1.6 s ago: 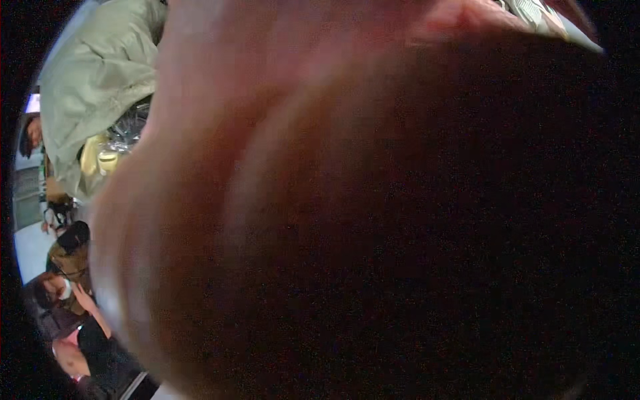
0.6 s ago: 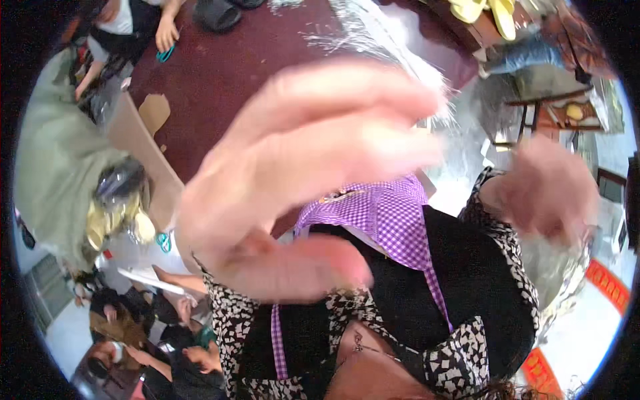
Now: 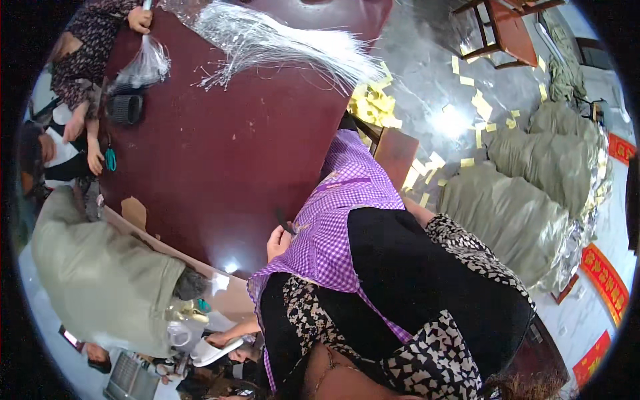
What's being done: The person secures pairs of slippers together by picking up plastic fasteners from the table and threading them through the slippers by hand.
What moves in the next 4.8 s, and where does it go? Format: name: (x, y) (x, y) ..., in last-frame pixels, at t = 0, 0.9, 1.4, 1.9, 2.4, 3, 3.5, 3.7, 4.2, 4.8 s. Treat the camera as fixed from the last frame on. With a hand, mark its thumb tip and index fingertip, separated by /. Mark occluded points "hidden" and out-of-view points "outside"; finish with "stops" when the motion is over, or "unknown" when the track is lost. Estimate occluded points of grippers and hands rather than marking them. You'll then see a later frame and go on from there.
left hand: (287, 229)/(289, 225) (356, 256)/(359, 247) (377, 224)/(372, 213) (326, 178)/(315, 175) (336, 157)/(324, 155) (357, 162)/(346, 156) (336, 178)/(331, 179) (327, 179)/(315, 182) (332, 185)/(316, 186) (311, 224)/(304, 231)
right hand: (391, 200)/(386, 199) (408, 155)/(407, 155) (347, 130)/(338, 127) (334, 110)/(317, 111) (331, 112)/(318, 112) (314, 107)/(307, 109) (302, 101)/(294, 101) (295, 103)/(287, 102) (310, 123)/(305, 126) (308, 66)/(300, 62)

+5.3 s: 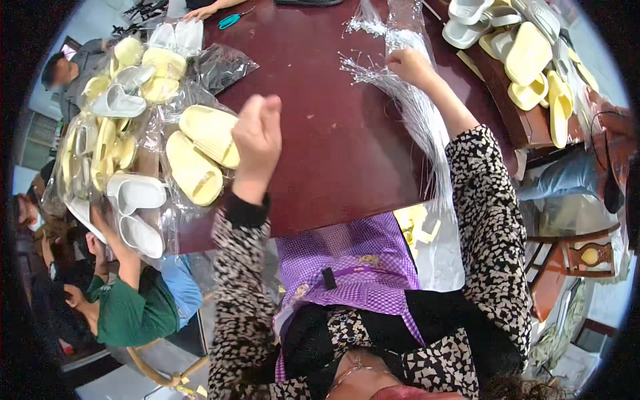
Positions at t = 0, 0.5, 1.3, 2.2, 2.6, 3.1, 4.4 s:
bagged pair of light gray slippers: (137, 212) (137, 212) (137, 212) (137, 212) (137, 212) (137, 212) (153, 206)
thin plastic fastener: hidden hidden hidden hidden (345, 122) (317, 153) (344, 136)
left hand: (271, 99)/(266, 110) (287, 142)/(287, 141) (321, 140)/(317, 135) (338, 147)/(325, 126) (344, 161)/(346, 153) (307, 157)/(319, 148) (179, 232)/(166, 241)
right hand: (388, 64)/(387, 60) (380, 52)/(390, 54) (383, 33)/(384, 35) (357, 170)/(334, 171) (389, 171)/(381, 164) (339, 164)/(329, 152) (359, 137)/(356, 135)

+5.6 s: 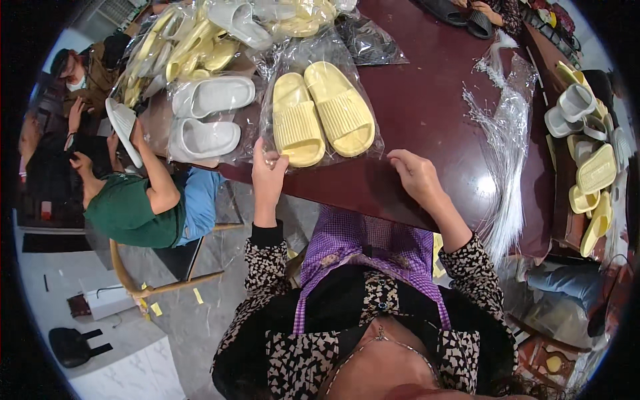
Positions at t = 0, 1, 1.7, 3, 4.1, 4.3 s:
yellow slipper: (339, 108) (385, 98) (419, 91) (428, 99) stops
yellow slipper: (297, 120) (353, 120) (395, 109) (423, 145) stops
clear plastic bag: (316, 102) (347, 95) (384, 89) (483, 25) (339, 24) (199, 32)
thin plastic fastener: (386, 157) (420, 195) hidden hidden (380, 234) (375, 232)
left hand: (285, 156)/(263, 140) (299, 153)/(291, 138) (332, 166)/(325, 147) (374, 171)/(342, 132) (283, 65)/(301, 53) (209, 41)/(213, 10)
right hand: (395, 161)/(393, 150) (406, 139)/(406, 128) (464, 90)/(464, 85) unknown

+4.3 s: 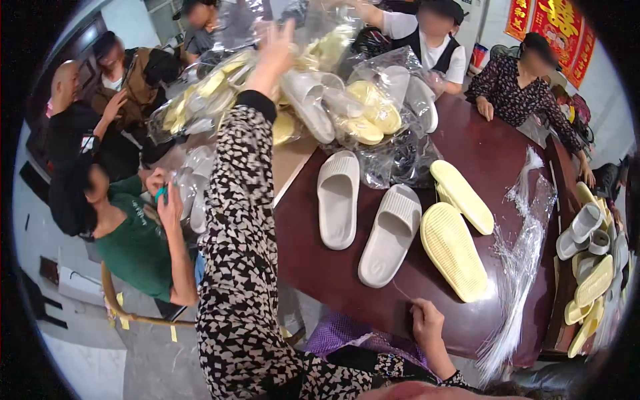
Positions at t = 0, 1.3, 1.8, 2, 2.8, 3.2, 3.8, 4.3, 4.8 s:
yellow slipper: (463, 196) (463, 196) (463, 196) (463, 196) (463, 196) (446, 179) (602, 191) (597, 243) (571, 205)
yellow slipper: (453, 251) (453, 251) (453, 251) (453, 251) (439, 235) (425, 222) (618, 193) (618, 238) (583, 206)
clear plastic bag: (285, 35) (324, 77) (326, 92) (356, 105) (384, 159) stops
thin plastic fastener: (404, 292) (419, 288) (416, 291) (412, 283) (449, 302) (465, 310) hidden hidden hidden
left hand: (288, 49)/(301, 22) (305, 69)/(311, 52) (319, 58)/(320, 50) (354, 87)/(359, 76) (380, 199)/(370, 172) (375, 199)/(364, 179) (368, 201)/(361, 181) (366, 199)/(359, 177) (357, 201)/(352, 183)
right hand: (421, 305)/(417, 300) (428, 293)/(427, 288) (423, 299)/(422, 292) (427, 297)/(424, 289) (497, 254)/(498, 245) (489, 238)/(485, 233) unknown

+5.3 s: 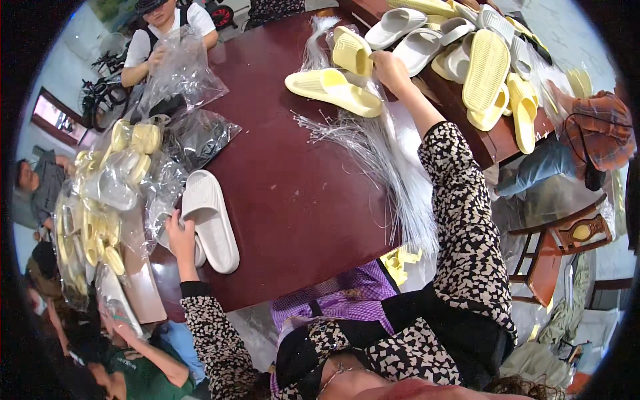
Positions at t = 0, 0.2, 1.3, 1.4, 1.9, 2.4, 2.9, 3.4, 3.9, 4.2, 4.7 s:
clear plastic bag: (158, 195) (158, 195) (158, 195) (158, 195) (158, 195) (158, 195) (181, 209) (165, 220) (187, 234) (186, 233) (153, 248)
light gray slipper: (182, 238) (181, 241) (182, 239) (182, 233) (195, 248) (232, 232) (243, 223) stops
light gray slipper: (211, 220) (211, 220) (211, 220) (211, 220) (210, 222) (260, 197) (278, 196) (293, 188) (287, 190) (293, 191) (300, 189)
left hand: (188, 220)/(176, 210) (187, 222)/(175, 212) (189, 215)/(174, 206) (190, 206)/(179, 202) (200, 225)/(194, 218) (235, 235)/(217, 215) (202, 232)/(192, 220) (169, 256)/(164, 241) (204, 274)/(190, 253) (213, 263)/(208, 246) (165, 278)/(161, 267)
right hand: (371, 60)/(371, 59) (374, 52)/(377, 51) (385, 57)/(378, 65) (365, 95)/(361, 103) (314, 173)/(314, 182) (261, 211)/(264, 190) (267, 217)/(271, 189) (278, 208)/(280, 184) (296, 173)/(298, 154) (302, 170)/(302, 156) (310, 171)/(307, 156)

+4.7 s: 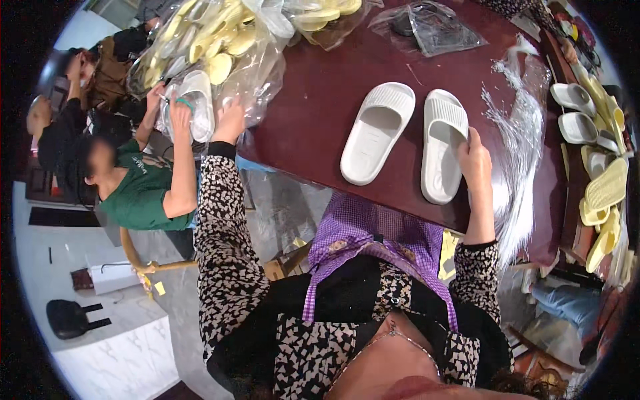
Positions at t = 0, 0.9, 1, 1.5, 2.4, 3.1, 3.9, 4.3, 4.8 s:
clear plastic bag: (250, 85) (283, 104) (283, 104) (268, 90) (293, 102) stops
thin plastic fastener: hidden hidden hidden hidden (426, 169) (415, 197) (431, 143) (427, 152) (422, 163)
left hand: (241, 119)/(244, 107) (316, 160)/(322, 138) (315, 150)/(322, 135) (276, 132)/(282, 117) (413, 171)/(421, 161) (403, 196)/(408, 190) (420, 156)/(415, 157) (424, 156)/(420, 157) (417, 166)/(414, 162)
right hand: (466, 142)/(471, 128) (468, 142)/(474, 127) (468, 142)/(474, 127) (464, 140)/(473, 127) (437, 179)/(437, 172) (458, 185)/(454, 177) (452, 144)/(446, 134) (463, 102)/(470, 103) (475, 95)/(475, 98)

